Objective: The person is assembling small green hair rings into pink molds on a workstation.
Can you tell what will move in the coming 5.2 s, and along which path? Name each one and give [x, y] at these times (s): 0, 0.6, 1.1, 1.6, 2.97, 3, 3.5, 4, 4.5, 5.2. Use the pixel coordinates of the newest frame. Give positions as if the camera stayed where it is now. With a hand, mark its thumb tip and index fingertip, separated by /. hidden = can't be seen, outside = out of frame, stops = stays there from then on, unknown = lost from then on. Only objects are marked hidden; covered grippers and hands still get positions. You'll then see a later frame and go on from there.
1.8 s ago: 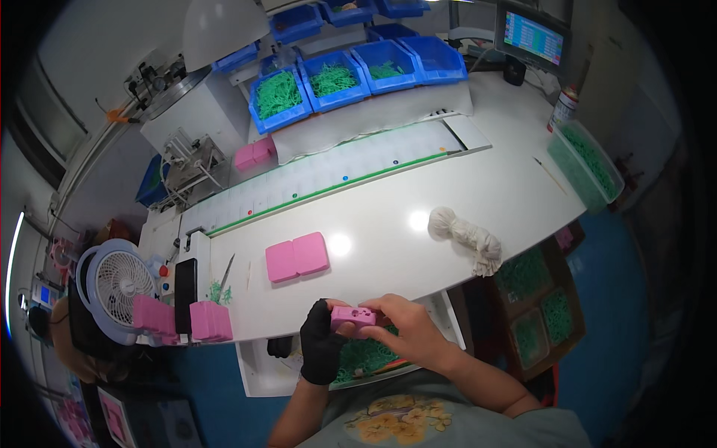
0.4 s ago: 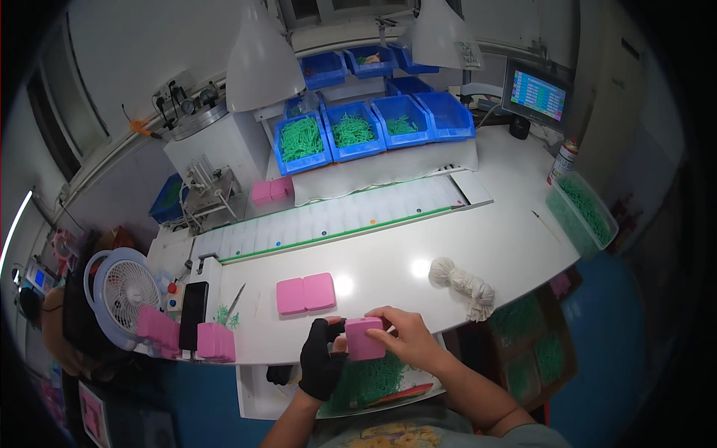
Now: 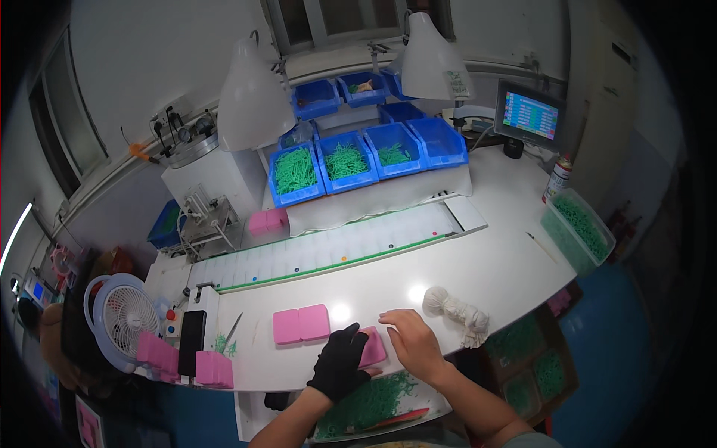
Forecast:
pink square mold: [369, 347] [353, 239] [329, 244] [351, 235] stops
left hand: [379, 369]/[368, 332] [355, 255]/[349, 234] [334, 262]/[325, 235] [291, 265]/[281, 251] [350, 247]/[341, 226] [344, 249]/[338, 231] [200, 426]/[203, 403] outside/[174, 434] outside/[158, 434] outside/[151, 443]
right hand: [392, 331]/[386, 320] [409, 336]/[408, 332] [407, 339]/[407, 334] [409, 334]/[409, 332] [409, 337]/[406, 334] [411, 337]/[407, 333] [579, 434]/[569, 437] [598, 376]/[580, 406] outside unknown

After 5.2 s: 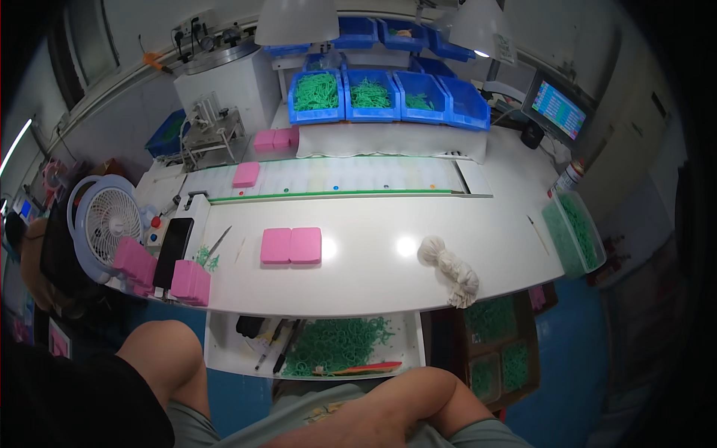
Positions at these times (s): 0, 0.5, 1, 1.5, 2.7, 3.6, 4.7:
pink square mold: [306, 245] [306, 245] [306, 245] [306, 245] [306, 245] [338, 282] [363, 292]
left hand: [125, 396]/[112, 364] [113, 403]/[100, 374] [120, 411]/[100, 377] [114, 418]/[91, 386] [128, 434]/[90, 393] [347, 308]/[344, 258] [359, 300]/[358, 286]

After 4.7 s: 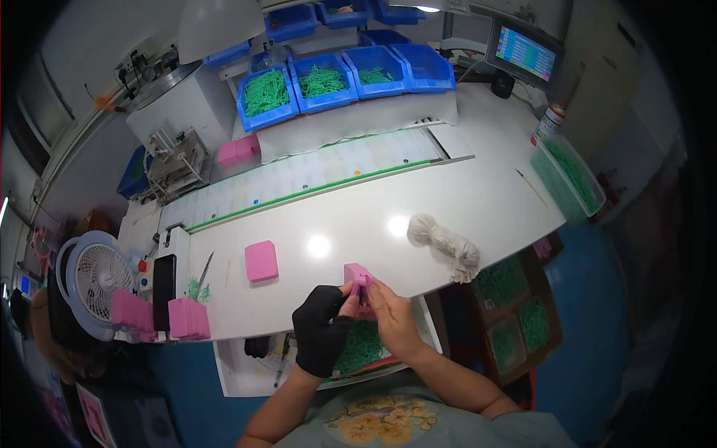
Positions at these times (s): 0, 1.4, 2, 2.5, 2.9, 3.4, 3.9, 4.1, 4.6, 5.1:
pink square mold: [357, 291] [346, 318] [333, 327] [338, 331] [320, 336] [319, 323] [323, 311] [325, 311] [319, 307] [307, 289]
ring insert with green and pink stem: hidden hidden hidden [347, 334] [335, 343] [334, 331] [337, 312] [338, 311] [353, 326] [380, 283]
left hand: [355, 300]/[351, 285] [363, 334]/[337, 300] [349, 349]/[327, 310] [350, 355]/[324, 293] [254, 341]/[326, 303] [268, 335]/[334, 301] [301, 335]/[328, 286] [315, 340]/[327, 283] [288, 326]/[335, 285] [273, 304]/[316, 269]
right hand: [368, 289]/[360, 275] [359, 314]/[355, 313] [357, 331]/[347, 328] [360, 321]/[357, 325] [361, 333]/[355, 330] [357, 317]/[352, 322] [353, 294]/[348, 308] [342, 302]/[343, 314] [354, 314]/[361, 329] [390, 277]/[380, 285]

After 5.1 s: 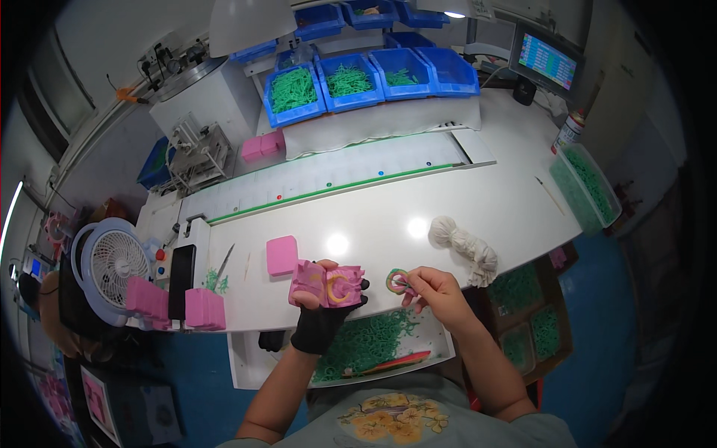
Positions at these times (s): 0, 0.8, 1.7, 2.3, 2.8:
pink square mold: [327, 284] [328, 256] [326, 269] [333, 265] [334, 269]
tied white cloth bundle: [465, 246] [431, 236] [470, 237] [476, 236] [476, 236]
ring insert with green and pink stem: [399, 282] [408, 269] [408, 269] [389, 275] [365, 296]
left hand: [293, 297]/[337, 265] [285, 254]/[335, 240] [345, 281]/[315, 258] [355, 287]/[350, 278] [355, 285]/[365, 288]
right hand: [409, 276]/[399, 284] [437, 265]/[440, 232] [457, 246]/[457, 228] [407, 282]/[408, 275] [386, 303]/[385, 295]

